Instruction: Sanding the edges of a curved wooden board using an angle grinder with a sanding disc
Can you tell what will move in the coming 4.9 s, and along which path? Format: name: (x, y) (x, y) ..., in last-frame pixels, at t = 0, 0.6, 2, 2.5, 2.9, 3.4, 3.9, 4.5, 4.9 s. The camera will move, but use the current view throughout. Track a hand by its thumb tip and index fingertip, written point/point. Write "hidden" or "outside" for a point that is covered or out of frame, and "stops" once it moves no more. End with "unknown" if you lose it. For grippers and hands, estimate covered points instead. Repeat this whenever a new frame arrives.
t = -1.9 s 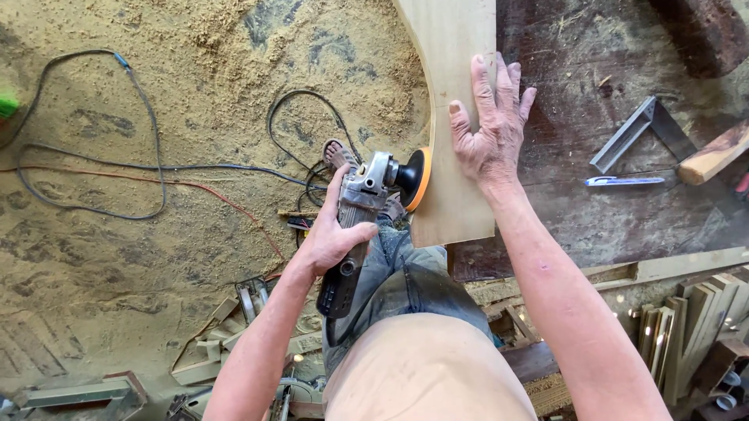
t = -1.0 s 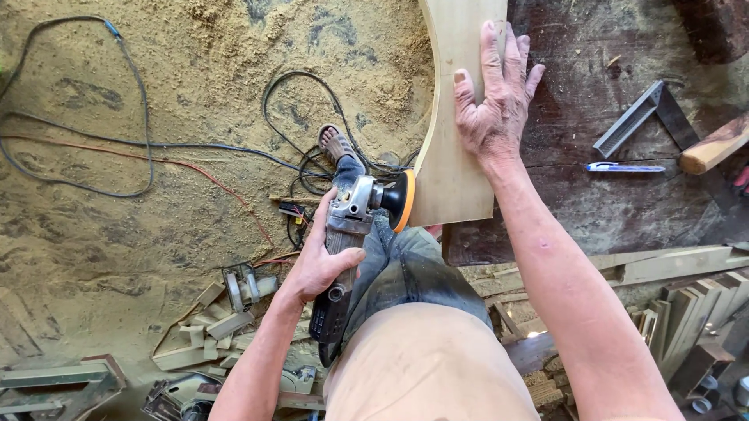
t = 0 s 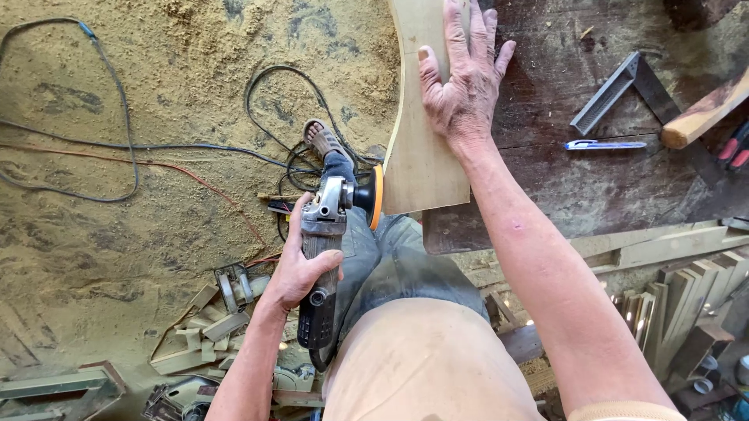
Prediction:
angle grinder with orange sanding disc: (325, 246) (324, 232) (323, 184) (329, 150) (332, 153) (326, 176) (316, 208) (323, 237) (333, 262)
curved pale wooden board: (433, 54) (434, 46) (434, 23) (432, 20) (433, 24) (434, 27) (436, 28) (440, 29) (443, 31)
left hand: (338, 257)/(310, 193) (336, 244)/(310, 179) (336, 193)/(312, 127) (346, 158)/(313, 97) (348, 161)/(317, 98) (340, 184)/(317, 117) (328, 216)/(310, 149) (336, 246)/(309, 183) (344, 270)/(315, 213)
right hand: (421, 51)/(452, 4) (423, 52)/outside (427, 58)/(455, 5) (426, 58)/(453, 6) (426, 58)/(454, 6) (425, 56)/(454, 4) (428, 55)/(457, 3) (433, 51)/outside (439, 44)/outside

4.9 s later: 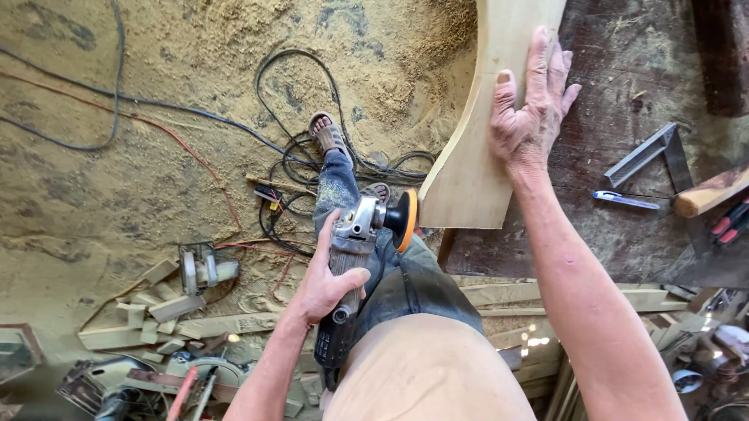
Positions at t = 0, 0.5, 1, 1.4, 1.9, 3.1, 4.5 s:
angle grinder with orange sanding disc: (350, 264) (358, 262) (353, 248) (357, 218) (381, 143) (365, 191) (359, 205)
left hand: (363, 275)/(338, 210) (372, 276)/(342, 212) (366, 261)/(346, 190) (375, 236)/(355, 163) (400, 151)/(365, 85) (379, 202)/(362, 127) (370, 222)/(360, 147)
right hand: (503, 72)/(543, 33) (504, 69)/(544, 30) (502, 74)/(542, 33) (494, 82)/(535, 39) stops

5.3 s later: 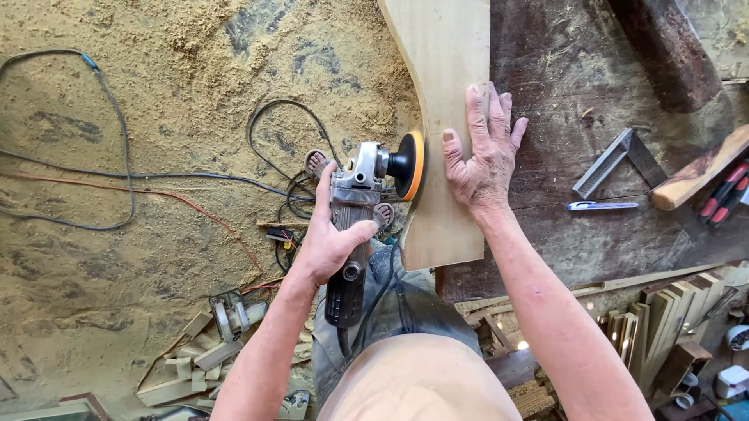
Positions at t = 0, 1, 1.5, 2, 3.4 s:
angle grinder with orange sanding disc: (353, 218) (354, 212) (355, 224) (346, 268) (262, 307)
curved pale wooden board: (454, 101) (453, 102) (454, 103) (456, 107) (439, 119)
left hand: (371, 224)/(330, 162) (370, 223)/(335, 158) (369, 237)/(344, 170) (359, 281)/(335, 212) (284, 312)/(236, 263)
right hand: (444, 133)/(473, 89) (447, 132)/(473, 89) (445, 130)/(472, 89) (448, 130)/(474, 87) (415, 147)/(469, 83)

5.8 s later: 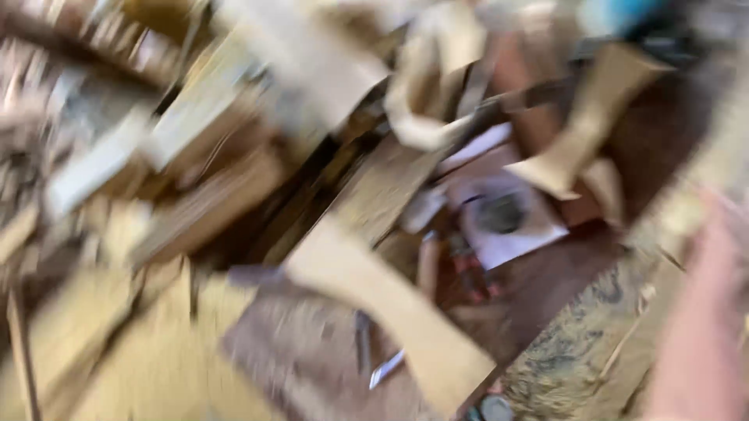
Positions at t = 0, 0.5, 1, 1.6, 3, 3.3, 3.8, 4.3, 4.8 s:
curved pale wooden board: hidden (433, 313) (276, 399) (280, 397) (284, 391) (276, 393) (278, 390) stops
right hand: (659, 167)/(708, 169) (447, 413)/(453, 356) outside/(295, 400) (296, 416)/(296, 391) (303, 409)/(293, 384) (299, 418)/(291, 391) (304, 418)/(295, 391) stops

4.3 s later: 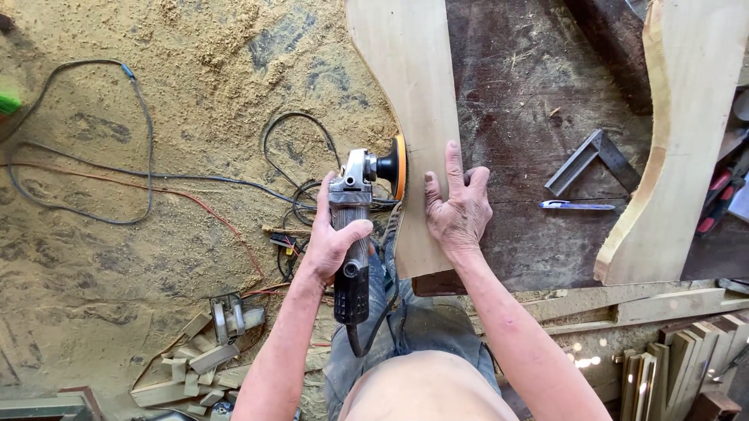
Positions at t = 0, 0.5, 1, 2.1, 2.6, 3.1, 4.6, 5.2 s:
angle grinder with orange sanding disc: (351, 222) (351, 241) (346, 257) (337, 293) (339, 298) (339, 288) (344, 265) (340, 294)
left hand: (372, 226)/(331, 172) (369, 244)/(334, 186) (364, 262)/(334, 203) (354, 300)/(332, 240) (354, 308)/(329, 246) (355, 295)/(331, 233) (361, 273)/(334, 212) (358, 303)/(332, 243)

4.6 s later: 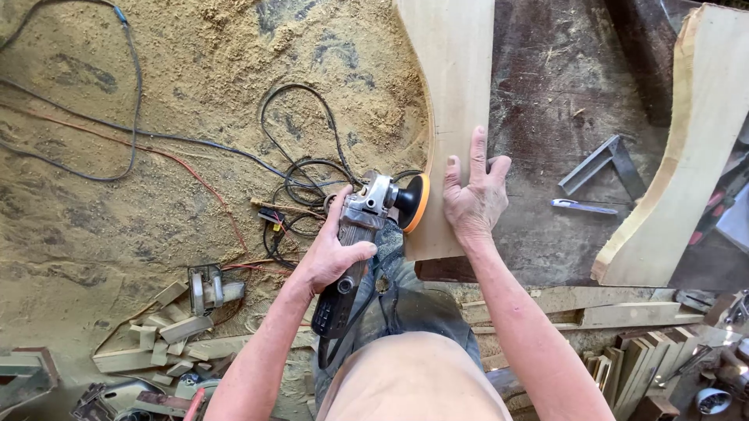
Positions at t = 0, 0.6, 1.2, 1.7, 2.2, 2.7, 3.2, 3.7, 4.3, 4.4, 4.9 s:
angle grinder with orange sanding disc: (357, 241) (349, 270) (350, 293) (348, 264) (359, 222) (364, 196) (368, 204) (362, 227) (357, 243) (356, 245) (350, 268)
left hand: (375, 250)/(351, 187) (368, 281)/(344, 218) (365, 305)/(339, 243) (365, 275)/(345, 210) (371, 229)/(343, 170) (380, 199)/(348, 145) (387, 212)/(355, 153) (377, 233)/(351, 175) (372, 249)/(351, 189) (371, 252)/(350, 193) (365, 276)/(344, 217)

